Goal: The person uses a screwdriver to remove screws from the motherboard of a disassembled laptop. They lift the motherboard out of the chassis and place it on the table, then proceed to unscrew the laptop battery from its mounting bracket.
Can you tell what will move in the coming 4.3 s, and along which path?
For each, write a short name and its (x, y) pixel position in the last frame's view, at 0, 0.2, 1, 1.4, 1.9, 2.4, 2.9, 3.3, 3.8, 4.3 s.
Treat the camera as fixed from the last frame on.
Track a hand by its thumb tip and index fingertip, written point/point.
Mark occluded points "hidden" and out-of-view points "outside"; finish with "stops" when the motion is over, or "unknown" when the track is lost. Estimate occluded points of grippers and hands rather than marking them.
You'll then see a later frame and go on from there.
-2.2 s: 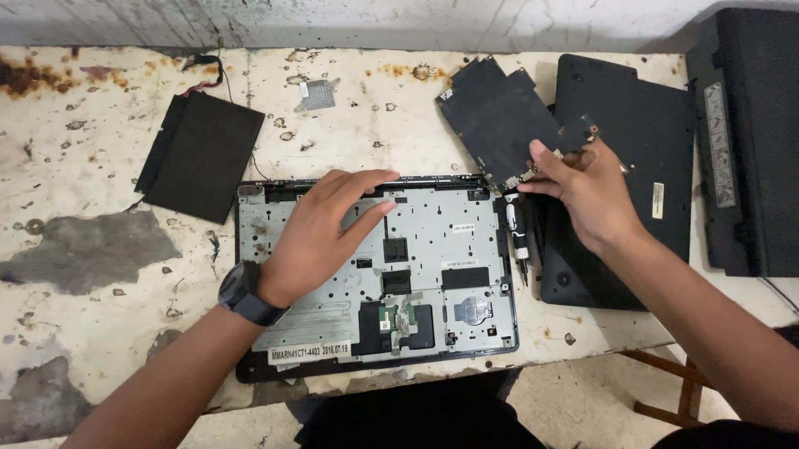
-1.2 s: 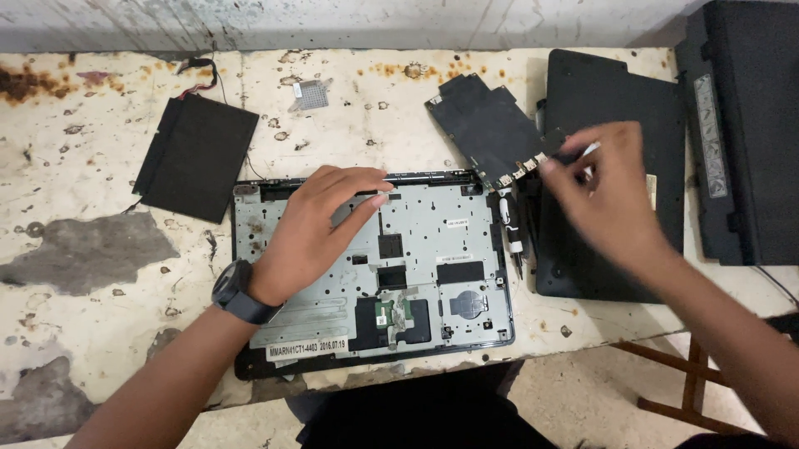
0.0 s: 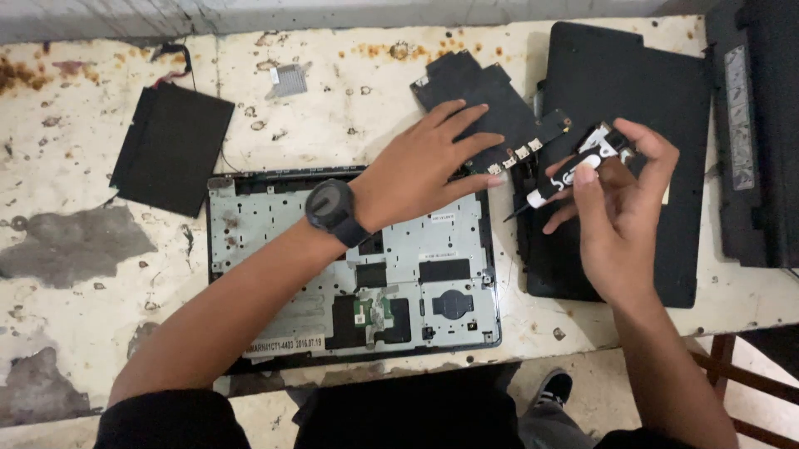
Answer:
laptop motherboard: (484, 110) (498, 119) (430, 228) (416, 235) stops
black and white screwdriver: (568, 175) (587, 179) (619, 147) (518, 139) (517, 130) (504, 138) (485, 141) (490, 136) (498, 134) (499, 137)
left hand: (491, 183)/(503, 137) (505, 155)/(517, 71) (409, 237)/(470, 222) (458, 284)/(455, 252) (456, 284)/(454, 250) (449, 286)/(446, 253) stops
right hand: (582, 172)/(614, 132) (602, 174)/(641, 140) (609, 147)/(695, 109) (509, 152)/(552, 105) (505, 142)/(552, 94) (484, 159)/(523, 113) (476, 153)/(495, 109) (484, 156)/(507, 106) (484, 153)/(517, 103) (473, 157)/(527, 102)

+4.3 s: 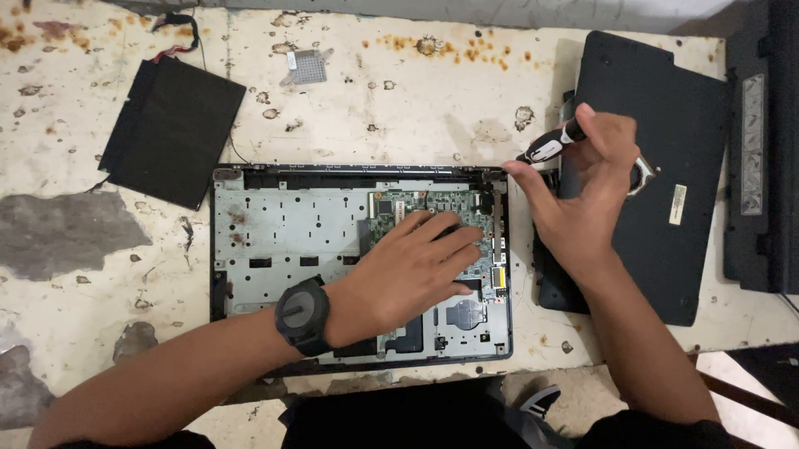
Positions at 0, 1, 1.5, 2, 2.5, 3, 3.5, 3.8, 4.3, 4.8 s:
black and white screwdriver: (548, 146) (549, 135) (548, 137) (549, 142) (549, 140) (542, 139) (583, 135) (571, 172) (598, 167) (608, 171)
left hand: (464, 292)/(473, 256) (468, 291)/(473, 258) (468, 292)/(474, 258) (465, 294)/(474, 257) (465, 292)/(474, 257) (466, 291)/(470, 259) (486, 261)/(471, 247) (480, 247)/(483, 231) (391, 138)/(394, 130) (361, 130)/(368, 105)
right hand: (511, 164)/(585, 112) (535, 153)/(579, 104) (533, 153)/(579, 103) (529, 161)/(575, 119) (529, 156)/(579, 111) (518, 156)/(566, 109) (570, 155)/(650, 92) (562, 192)/(637, 125) (581, 177)/(680, 138) (583, 177)/(687, 146)

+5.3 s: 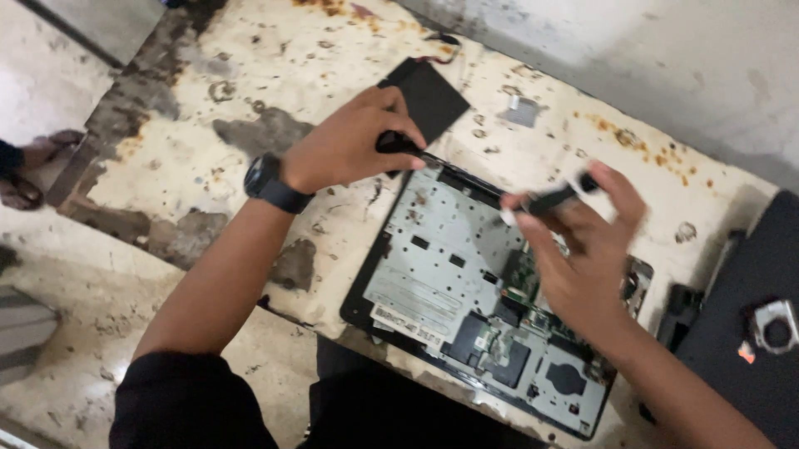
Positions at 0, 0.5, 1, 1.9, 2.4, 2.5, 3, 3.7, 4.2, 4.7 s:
black and white screwdriver: (549, 200) (468, 121) (454, 121) (446, 129) (441, 129) (442, 126) (442, 128) (442, 132) (448, 130) (451, 125)
left hand: (421, 164)/(423, 149) (415, 188)/(420, 157) stops
right hand: (523, 220)/(580, 169) (448, 137)/(494, 90) (444, 139)/(470, 86) (421, 153)/(456, 100) (427, 145)/(451, 100) (439, 142)/(451, 90) (434, 144)/(458, 96) (416, 151)/(452, 101) (423, 151)/(463, 102) (429, 147)/(466, 95)

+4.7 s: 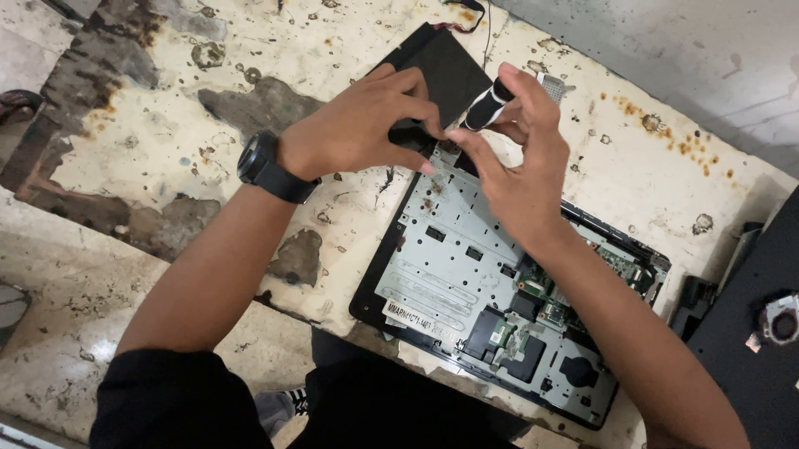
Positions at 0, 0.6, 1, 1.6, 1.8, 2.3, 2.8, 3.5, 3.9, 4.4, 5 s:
black and white screwdriver: (484, 107) (486, 107) (516, 93) (489, 112) (478, 108) (499, 100) (499, 98) (495, 97) (487, 104) (500, 88) (483, 114)
right hand: (455, 131)/(508, 73) (463, 128)/(512, 63) (495, 108)/(565, 42) (455, 135)/(512, 81) (463, 126)/(494, 69) (479, 119)/(531, 61) (477, 115)/(531, 50) (473, 116)/(525, 55) (464, 119)/(505, 66) (473, 106)/(535, 38) (454, 152)/(451, 139)

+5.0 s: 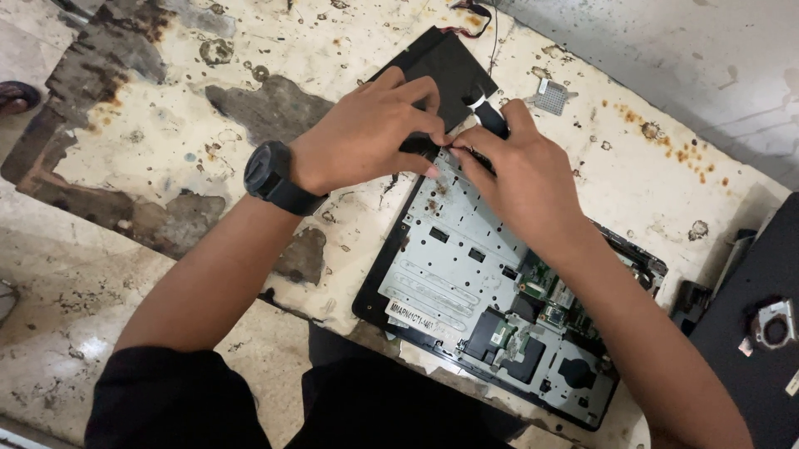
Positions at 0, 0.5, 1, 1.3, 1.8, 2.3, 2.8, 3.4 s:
black and white screwdriver: (489, 117) (476, 121) (488, 119) (483, 127) (481, 130) (658, 141) (681, 308) (649, 298)
left hand: (431, 175)/(439, 143) (431, 176)/(435, 147) (430, 175)/(437, 145) (432, 177)/(436, 145) (430, 175)/(437, 145) (448, 163)/(468, 129) (467, 154)/(490, 130) (479, 171)/(494, 151)
right hand: (459, 154)/(457, 142) (454, 153)/(462, 140) (461, 156)/(459, 140) (454, 155)/(452, 146) (457, 161)/(462, 155) (614, 169)/(613, 159) (602, 367)/(643, 287) (602, 344)/(633, 296)

